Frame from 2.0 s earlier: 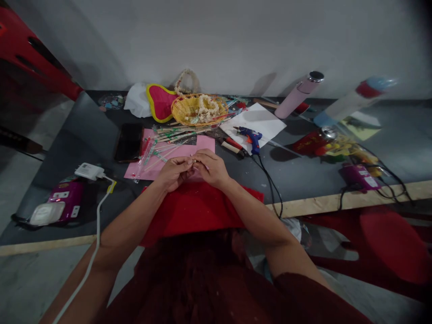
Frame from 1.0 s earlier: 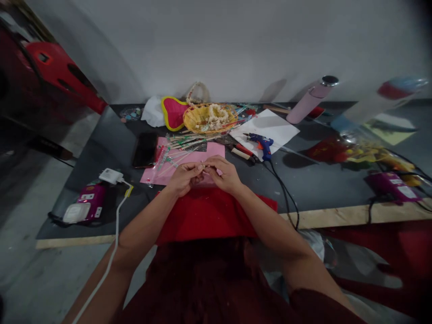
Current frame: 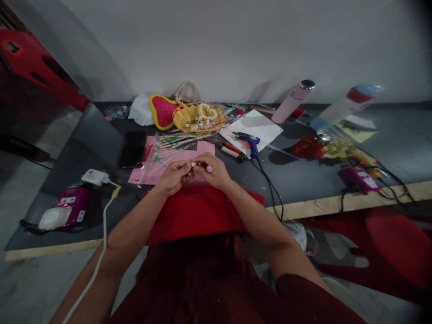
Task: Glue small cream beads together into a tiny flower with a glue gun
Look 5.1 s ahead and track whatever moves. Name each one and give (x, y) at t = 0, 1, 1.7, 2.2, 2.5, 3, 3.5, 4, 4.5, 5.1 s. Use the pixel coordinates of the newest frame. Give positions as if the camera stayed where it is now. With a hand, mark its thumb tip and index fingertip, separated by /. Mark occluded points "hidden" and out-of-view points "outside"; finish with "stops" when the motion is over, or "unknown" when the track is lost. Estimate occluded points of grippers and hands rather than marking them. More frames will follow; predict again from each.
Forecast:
tiny cream bead flower: (193, 164) (194, 163) (196, 121) hidden hidden hidden hidden hidden hidden hidden
left hand: (193, 165)/(196, 167) (193, 165)/(193, 168) (189, 161)/(192, 166) (186, 158)/(188, 162) (179, 155)/(178, 156) (166, 145)/(169, 152) (172, 150)/(170, 147) (167, 151)/(163, 144) (163, 151)/(156, 143) (170, 152)/(165, 145)
right hand: (196, 168)/(192, 161) (196, 167)/(193, 164) (196, 125)/(195, 121) (202, 120)/(197, 121) (208, 148)/(205, 145) (216, 164)/(215, 165) (236, 141)/(234, 153) (246, 139)/(242, 144) (247, 140)/(243, 142) (233, 145)/(228, 143)

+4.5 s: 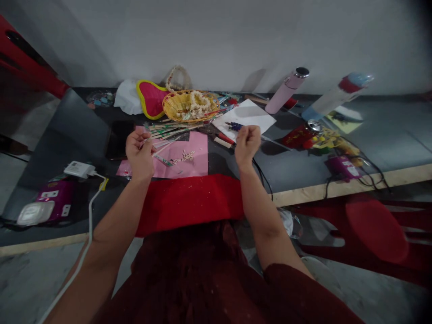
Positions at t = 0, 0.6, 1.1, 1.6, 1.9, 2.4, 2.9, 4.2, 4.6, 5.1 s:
blue hot glue gun: (237, 127) (237, 127) (237, 127) (237, 127) (237, 127) (237, 127) (237, 127) (237, 127) (240, 129) (246, 128)
left hand: (152, 142)/(144, 133) (159, 143)/(154, 135) (157, 140)/(153, 134) (171, 152)/(174, 142) (168, 155)/(172, 149) (168, 158)/(174, 152) (170, 160)/(176, 154) (184, 161)/(184, 152) (182, 157)/(182, 154) (180, 155)/(179, 153)
right hand: (239, 130)/(235, 133) (225, 135)/(220, 133) (217, 140)/(212, 135) (193, 157)/(187, 155) (193, 151)/(187, 149) (195, 153)/(192, 153) (197, 157)/(193, 157) (186, 161)/(178, 157) (236, 132)/(240, 127) (246, 134)/(249, 139)

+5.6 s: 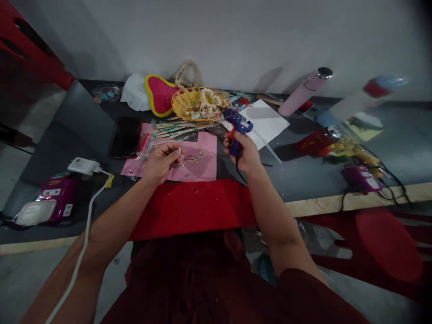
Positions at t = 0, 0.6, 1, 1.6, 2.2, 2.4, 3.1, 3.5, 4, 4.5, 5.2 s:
blue hot glue gun: (238, 124) (210, 143) (209, 144) (209, 144) (231, 130) (257, 126) (253, 134) stops
small cream bead cluster: (181, 149) (178, 145) (177, 146) (178, 146) (178, 147) (180, 147) (180, 147) (186, 152) (191, 155) stops
left hand: (182, 151)/(181, 147) (179, 148)/(176, 144) (179, 148)/(177, 145) (179, 148)/(176, 145) (180, 148)/(177, 145) (181, 149)/(178, 146) (181, 149)/(178, 146) (188, 155)/(186, 152) (192, 158)/(190, 154) stops
right hand: (237, 132)/(232, 134) (210, 154)/(207, 156) (208, 155)/(207, 159) (209, 155)/(208, 157) (231, 136)/(225, 139) (251, 129)/(249, 134) (207, 158)/(202, 159) (204, 157)/(201, 157) (197, 154)/(195, 156) (195, 155)/(195, 158) (195, 157)/(194, 159)

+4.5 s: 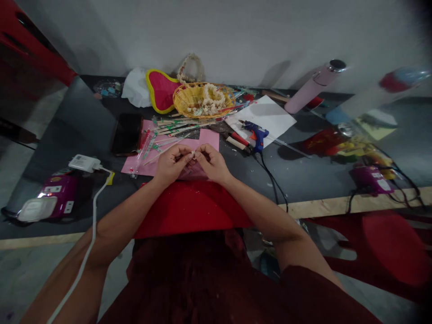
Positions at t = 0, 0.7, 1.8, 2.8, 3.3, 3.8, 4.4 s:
right hand: (197, 153)/(196, 156) (196, 156)/(195, 157) (211, 150)/(208, 148) (200, 156)/(196, 156) (207, 161)/(200, 158) (205, 158)/(201, 157) (201, 159)/(196, 158)

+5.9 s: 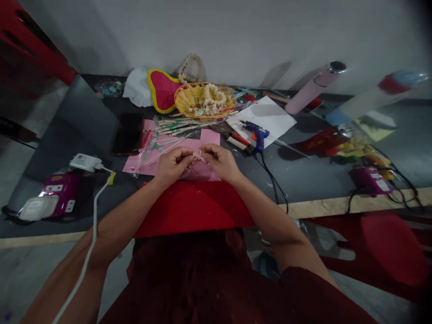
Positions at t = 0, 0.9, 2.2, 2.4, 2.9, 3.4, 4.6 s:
right hand: (203, 155)/(199, 149) (196, 158)/(199, 158) (198, 161)/(194, 153) (200, 161)/(196, 156) (199, 161)/(194, 158) stops

